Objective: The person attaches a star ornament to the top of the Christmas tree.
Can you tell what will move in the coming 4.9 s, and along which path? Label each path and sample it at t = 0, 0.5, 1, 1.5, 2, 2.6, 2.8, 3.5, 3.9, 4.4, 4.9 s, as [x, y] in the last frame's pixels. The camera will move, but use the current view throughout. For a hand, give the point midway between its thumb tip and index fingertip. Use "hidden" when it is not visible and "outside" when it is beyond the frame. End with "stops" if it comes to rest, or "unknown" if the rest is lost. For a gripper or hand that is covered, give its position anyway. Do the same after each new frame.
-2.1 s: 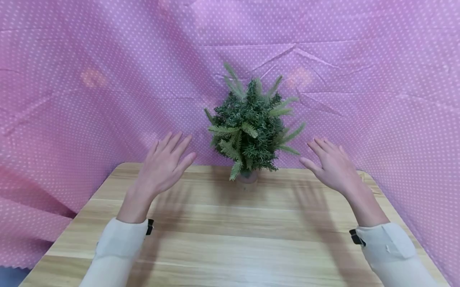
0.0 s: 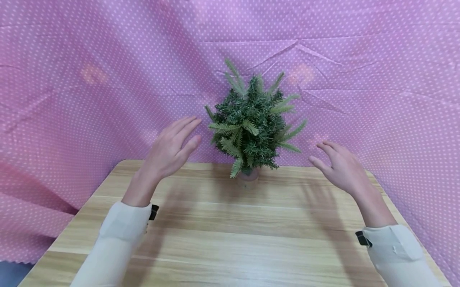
left hand: [198, 128] [201, 122] [206, 116] [212, 116] [222, 111] [228, 112] [227, 114] [231, 115] [229, 120] stops
right hand: [310, 151] [312, 152] [317, 152] [324, 155] [331, 158] [339, 160] [340, 160] [352, 166] [360, 173] [362, 180] [361, 185]

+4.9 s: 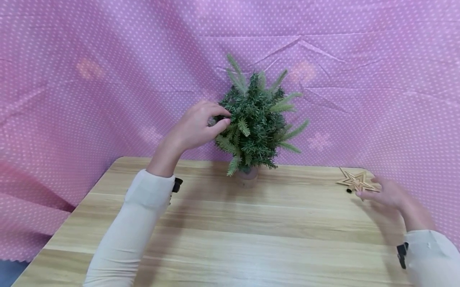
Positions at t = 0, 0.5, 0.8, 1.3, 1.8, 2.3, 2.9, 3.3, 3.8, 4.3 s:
gold star tree topper: [357, 182] [357, 182] [357, 182] [356, 182] [357, 185] [358, 189] [359, 187] [358, 186] [358, 179] [355, 171]

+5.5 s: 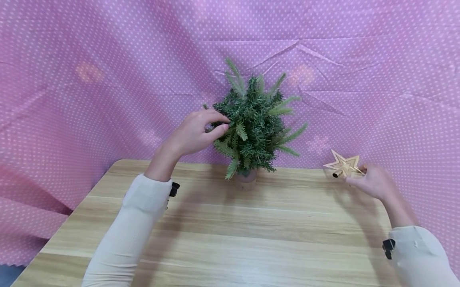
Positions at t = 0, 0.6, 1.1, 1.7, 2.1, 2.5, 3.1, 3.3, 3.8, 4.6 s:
gold star tree topper: [345, 166] [340, 161] [339, 158] [337, 150] [335, 144] [334, 140] [332, 132] [330, 128] [328, 120] [325, 110]
right hand: [346, 175] [342, 169] [341, 165] [338, 158] [336, 153] [334, 149] [332, 140] [330, 138] [328, 131] [327, 122]

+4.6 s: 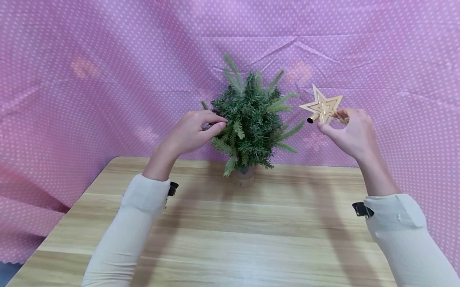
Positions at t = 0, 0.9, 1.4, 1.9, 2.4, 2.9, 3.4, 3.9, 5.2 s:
gold star tree topper: [323, 107] [318, 97] [313, 92] [305, 82] [293, 74] [282, 70] [278, 64] [274, 60] [270, 51]
right hand: [324, 119] [320, 110] [315, 105] [307, 95] [294, 86] [283, 84] [278, 79] [276, 73] [272, 62]

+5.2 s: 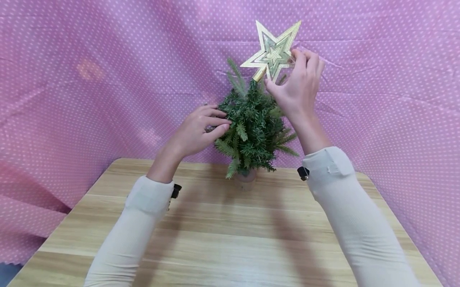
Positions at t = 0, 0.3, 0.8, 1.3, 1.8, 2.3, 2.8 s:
gold star tree topper: [273, 54] [273, 54] [273, 54] [265, 62] stops

